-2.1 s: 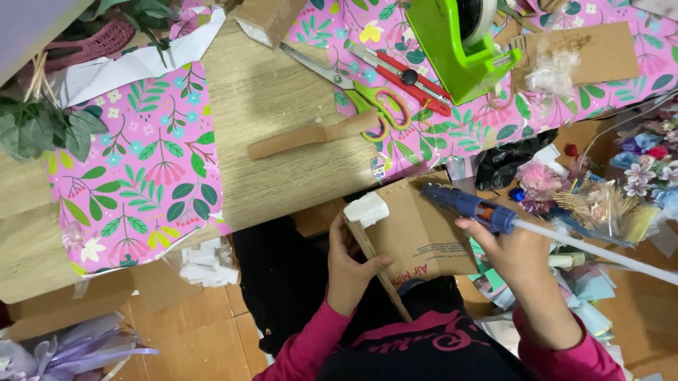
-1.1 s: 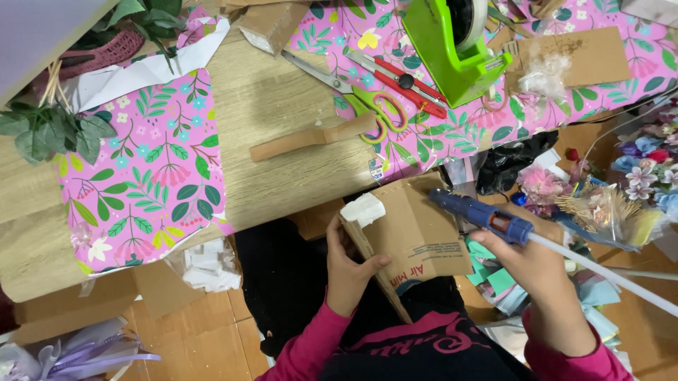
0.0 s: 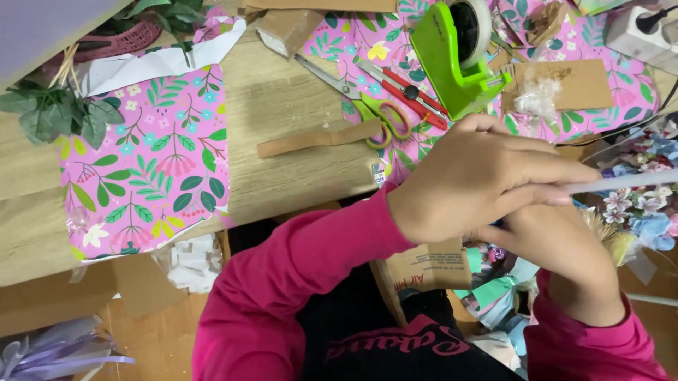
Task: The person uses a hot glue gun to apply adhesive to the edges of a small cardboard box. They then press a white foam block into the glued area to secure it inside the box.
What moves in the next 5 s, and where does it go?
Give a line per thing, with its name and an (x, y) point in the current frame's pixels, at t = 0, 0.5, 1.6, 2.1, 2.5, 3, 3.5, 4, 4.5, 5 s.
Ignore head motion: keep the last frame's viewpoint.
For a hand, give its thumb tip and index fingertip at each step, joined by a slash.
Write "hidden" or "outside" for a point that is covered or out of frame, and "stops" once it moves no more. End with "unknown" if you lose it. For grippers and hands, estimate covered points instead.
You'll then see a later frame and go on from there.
blue hot glue gun: (486, 215) (496, 216) (468, 193) (613, 122) (618, 83) (599, 77) (591, 87) stops
small cardboard box with white foam block: (422, 259) (422, 259) (422, 259) (422, 259) (422, 259) (422, 259) (422, 259) (410, 238) (406, 241) (417, 258)
left hand: (560, 191)/(592, 178) (519, 206)/(574, 174) (339, 236)/(343, 241) (344, 235)/(347, 235) (330, 231)/(339, 238) (349, 225)/(350, 225) (331, 229)/(338, 232) (362, 239)/(344, 204) (370, 258)/(345, 195) (406, 289)/(388, 223)
right hand: (472, 224)/(477, 170) (477, 221)/(491, 192) (452, 211)/(479, 215) (599, 144)/(589, 145) (601, 96)/(608, 102) (577, 86)/(595, 108) (624, 99)/(621, 111) (428, 238)/(423, 202) (411, 287)/(428, 210) (407, 292)/(430, 223)

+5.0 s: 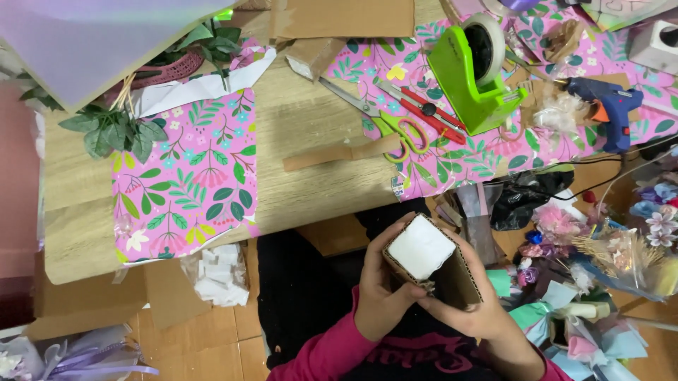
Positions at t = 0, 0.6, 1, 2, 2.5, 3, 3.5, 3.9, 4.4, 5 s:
small cardboard box with white foam block: (432, 262) (430, 275) (434, 259) (423, 265) (427, 277) (434, 276) (423, 263) (429, 265) (408, 246) (432, 223)
left hand: (420, 290)/(403, 227) (432, 299)/(405, 254) (432, 296)/(402, 230) (433, 295)/(411, 232) (436, 310)/(416, 242) (443, 308)/(424, 240) (444, 287)/(408, 234) (454, 293)/(420, 233) (413, 245)/(382, 196) (413, 177)/(406, 159)
right hand: (424, 299)/(447, 230) (414, 301)/(447, 241) (429, 293)/(449, 221) (451, 297)/(444, 224) (455, 292)/(447, 242) (452, 286)/(454, 226) (449, 292)/(454, 248) (437, 309)/(462, 251) (504, 245)/(499, 225) (635, 178)/(603, 182)

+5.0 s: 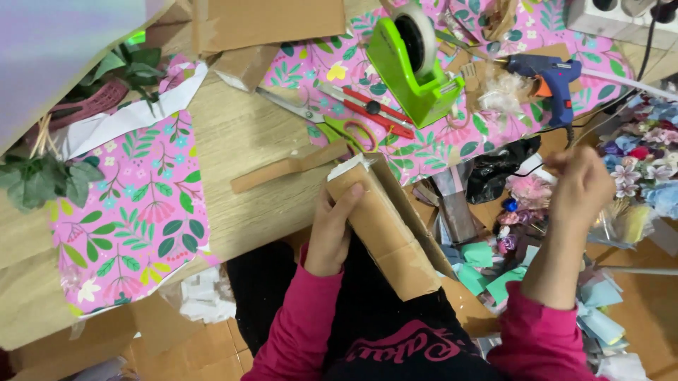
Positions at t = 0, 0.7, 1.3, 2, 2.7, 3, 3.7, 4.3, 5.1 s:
blue hot glue gun: (552, 72) (568, 51) (619, 142) (506, 168) (495, 163) (494, 169) (491, 170) (476, 198) (458, 242)
small cardboard box with white foam block: (389, 228) (432, 167) (374, 136) (364, 164) (360, 142) (352, 145) (346, 147) (333, 151) (310, 194)
left hand: (360, 187)/(353, 166) (367, 165)/(364, 152) (333, 202)/(313, 165) (346, 228)/(311, 190) (350, 229)/(314, 185) (347, 229)/(313, 187) (348, 229)/(314, 186) (351, 228)/(315, 188) (363, 236)/(324, 197)
right hand: (579, 155)/(553, 160) (568, 82)/(567, 94) (595, 183)/(579, 189) (511, 183)/(497, 187) (495, 176)/(485, 204) (498, 183)/(489, 205) (495, 182)/(489, 211) (480, 215)/(482, 223) (465, 255)/(470, 252)

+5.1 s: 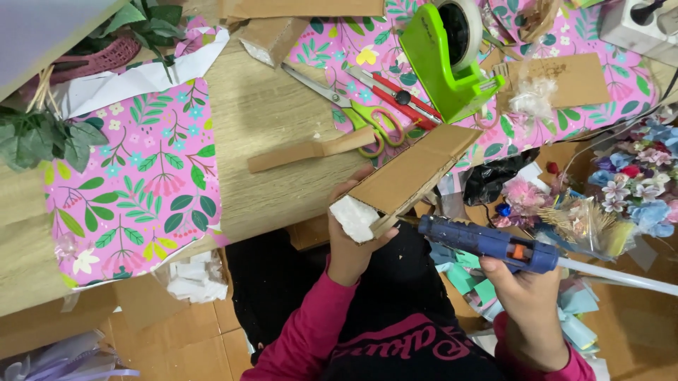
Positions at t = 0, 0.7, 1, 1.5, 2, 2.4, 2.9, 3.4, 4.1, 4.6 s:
blue hot glue gun: (494, 243) (527, 193) (517, 185) (506, 176) (494, 168) (488, 174) (454, 209) (448, 226) (459, 205) (489, 216)
small cardboard box with white foam block: (406, 180) (408, 185) (404, 178) (396, 175) (363, 182) (306, 208) (306, 208) (306, 208) (306, 208) (363, 191)
left hand: (395, 229)/(357, 185) (397, 222)/(358, 182) (394, 216)/(361, 183) (393, 215)/(361, 192) (367, 207)/(294, 181) (355, 219)/(276, 173) (506, 202)/(508, 109) (498, 190)/(513, 186) (321, 210)/(286, 158) (354, 217)/(317, 164)
right hand: (488, 256)/(490, 253) (528, 212)/(524, 215) (518, 206)/(519, 219) (506, 192)/(537, 216) (497, 179)/(479, 199) (484, 203)/(469, 206) (433, 240)/(483, 219) (432, 243)/(462, 216) (446, 228)/(457, 209) (483, 234)/(490, 222)

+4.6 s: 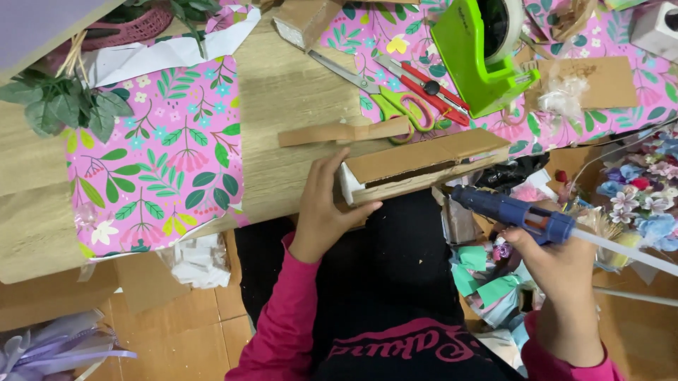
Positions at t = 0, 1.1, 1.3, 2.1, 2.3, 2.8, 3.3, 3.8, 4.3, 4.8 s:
blue hot glue gun: (515, 213) (512, 235) (505, 240) (505, 213) (499, 204) (505, 205) (513, 213) (518, 206) (486, 184) (460, 192)
small cardboard box with white foam block: (424, 166) (441, 186) (445, 186) (437, 183) (435, 181) (431, 178) (432, 177) (431, 170) (420, 156) (421, 157)
left hand: (380, 205)/(347, 149) (407, 222)/(374, 176) (408, 224)/(377, 177) (428, 222)/(384, 178) (426, 221)/(381, 177) (422, 220)/(376, 177) (422, 220)/(377, 178) (414, 211)/(371, 173) (382, 191)/(342, 152) (322, 208)/(274, 158)
right hand: (509, 230)/(515, 220) (499, 258)/(510, 239) (494, 265)/(502, 244) (493, 240)/(495, 218) (488, 225)/(489, 216) (498, 225)/(501, 219) (504, 234)/(506, 217) (511, 229)/(520, 226) (489, 207)/(487, 205) (458, 209)/(464, 197)

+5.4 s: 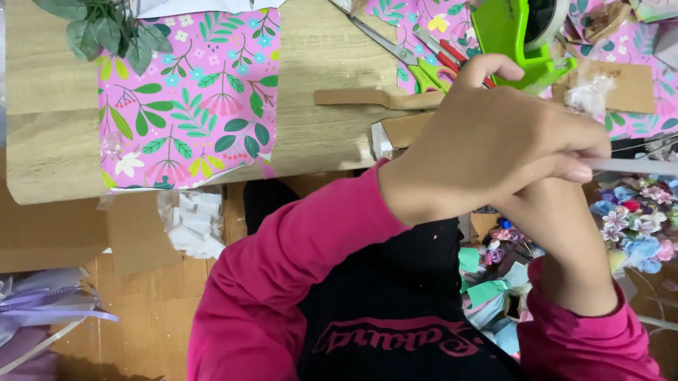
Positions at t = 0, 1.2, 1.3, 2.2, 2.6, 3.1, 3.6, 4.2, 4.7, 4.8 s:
blue hot glue gun: hidden (460, 153) (461, 153) (543, 156) (582, 149) outside (664, 66) (649, 74) stops
small cardboard box with white foam block: (400, 135) (455, 123) (456, 122) (451, 122) (459, 119) (455, 121) (457, 121) (459, 126) (457, 186) (459, 195)
left hand: (586, 156)/(567, 172) (399, 160)/(383, 107) (400, 158)/(384, 106) (397, 156)/(379, 109) (399, 155)/(381, 107) (388, 155)/(371, 113) (380, 147)/(358, 110) (382, 122)/(363, 91) (434, 170)/(421, 108) (439, 194)/(422, 119)
right hand: (462, 148)/(489, 101) (450, 173)/(475, 165) (451, 172)/(477, 166) (529, 172)/(545, 167) (564, 164)/(582, 162) (658, 136)/(656, 141) (626, 86)/(644, 89) (674, 86)/outside (533, 163)/(542, 141) (515, 163)/(508, 147)

